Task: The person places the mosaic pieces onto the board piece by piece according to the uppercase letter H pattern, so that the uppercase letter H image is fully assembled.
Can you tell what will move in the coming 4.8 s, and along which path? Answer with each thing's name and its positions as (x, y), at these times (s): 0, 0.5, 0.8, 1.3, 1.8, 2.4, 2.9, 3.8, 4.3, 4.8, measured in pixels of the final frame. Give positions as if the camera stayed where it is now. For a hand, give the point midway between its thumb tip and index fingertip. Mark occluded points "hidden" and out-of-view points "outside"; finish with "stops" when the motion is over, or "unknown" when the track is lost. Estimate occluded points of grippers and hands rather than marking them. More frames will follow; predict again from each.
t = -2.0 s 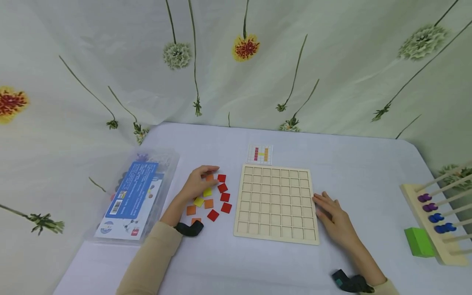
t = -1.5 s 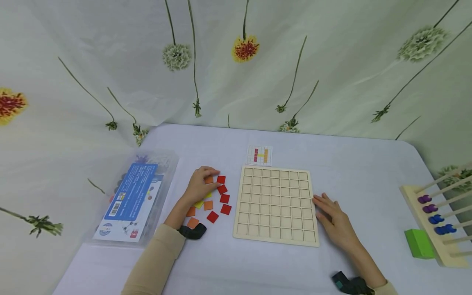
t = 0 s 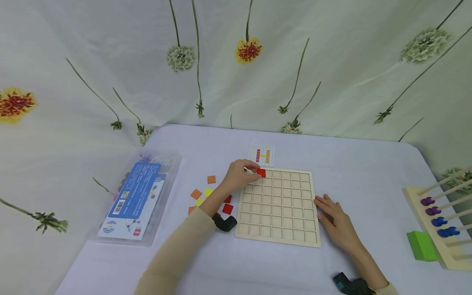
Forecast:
red square mosaic tile: (261, 173) (267, 179) stops
red square mosaic tile: (224, 189) (224, 189) (224, 189) (224, 189) (224, 189) (224, 189) (224, 189) (222, 186) (248, 178) (266, 188)
left hand: (251, 172) (257, 178) (257, 179) (257, 180) (253, 177) (210, 182) (212, 189) (213, 187) (238, 178) (256, 188)

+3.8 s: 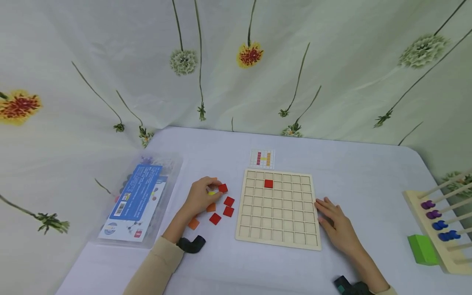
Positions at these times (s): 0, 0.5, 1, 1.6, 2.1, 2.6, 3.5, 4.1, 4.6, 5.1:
red square mosaic tile: (223, 188) (249, 180) (267, 190) stops
red square mosaic tile: (229, 201) (229, 201) (229, 201) (229, 201) (229, 201) (229, 201) (229, 201) (230, 201) (228, 196) (243, 191)
left hand: (214, 189) (239, 181) (257, 190) (258, 191) (258, 191) (233, 185) (217, 198) (219, 201) (217, 196) (232, 192)

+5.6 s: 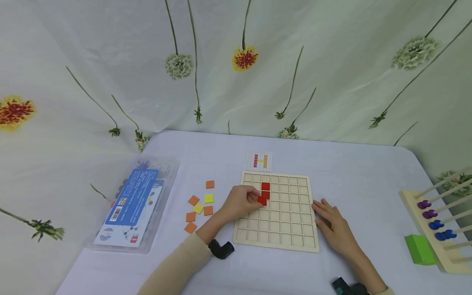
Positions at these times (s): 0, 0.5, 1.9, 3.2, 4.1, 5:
red square mosaic tile: (226, 215) (226, 215) (226, 215) (227, 215) (225, 204) (263, 212)
left hand: (251, 201) (254, 204) (214, 206) (216, 214) (216, 205) (253, 212)

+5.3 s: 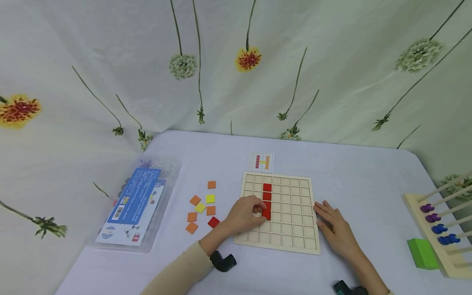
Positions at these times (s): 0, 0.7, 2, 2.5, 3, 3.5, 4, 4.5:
red square mosaic tile: (213, 222) (213, 222) (213, 222) (213, 222) (214, 223) (214, 224) (214, 221) (243, 220)
left hand: (256, 214) (257, 215) (203, 218) (204, 220) (205, 223) (205, 223) (206, 221) (232, 220)

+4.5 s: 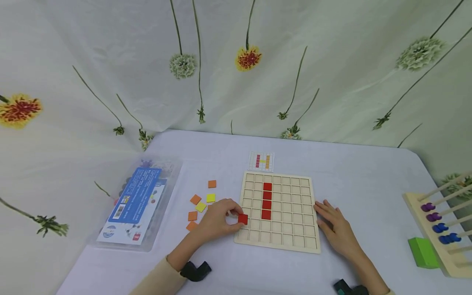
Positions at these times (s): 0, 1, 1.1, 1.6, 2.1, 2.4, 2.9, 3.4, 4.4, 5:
red square mosaic tile: (243, 219) (266, 224) stops
left hand: (233, 219) (257, 223) (257, 224) (258, 225) (254, 220) (232, 206) (194, 205) (191, 209) stops

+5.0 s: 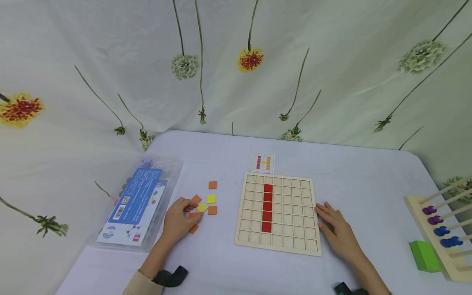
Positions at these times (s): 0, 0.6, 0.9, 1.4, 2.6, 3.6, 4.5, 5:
yellow square mosaic tile: (202, 207) (238, 196) (266, 201) (278, 207) stops
yellow square mosaic tile: (211, 198) (211, 198) (211, 198) (211, 198) (211, 198) (211, 199) (211, 198) (229, 190)
left hand: (191, 210) (226, 198) (254, 202) (265, 206) (204, 190) (201, 199) (202, 199) (220, 191)

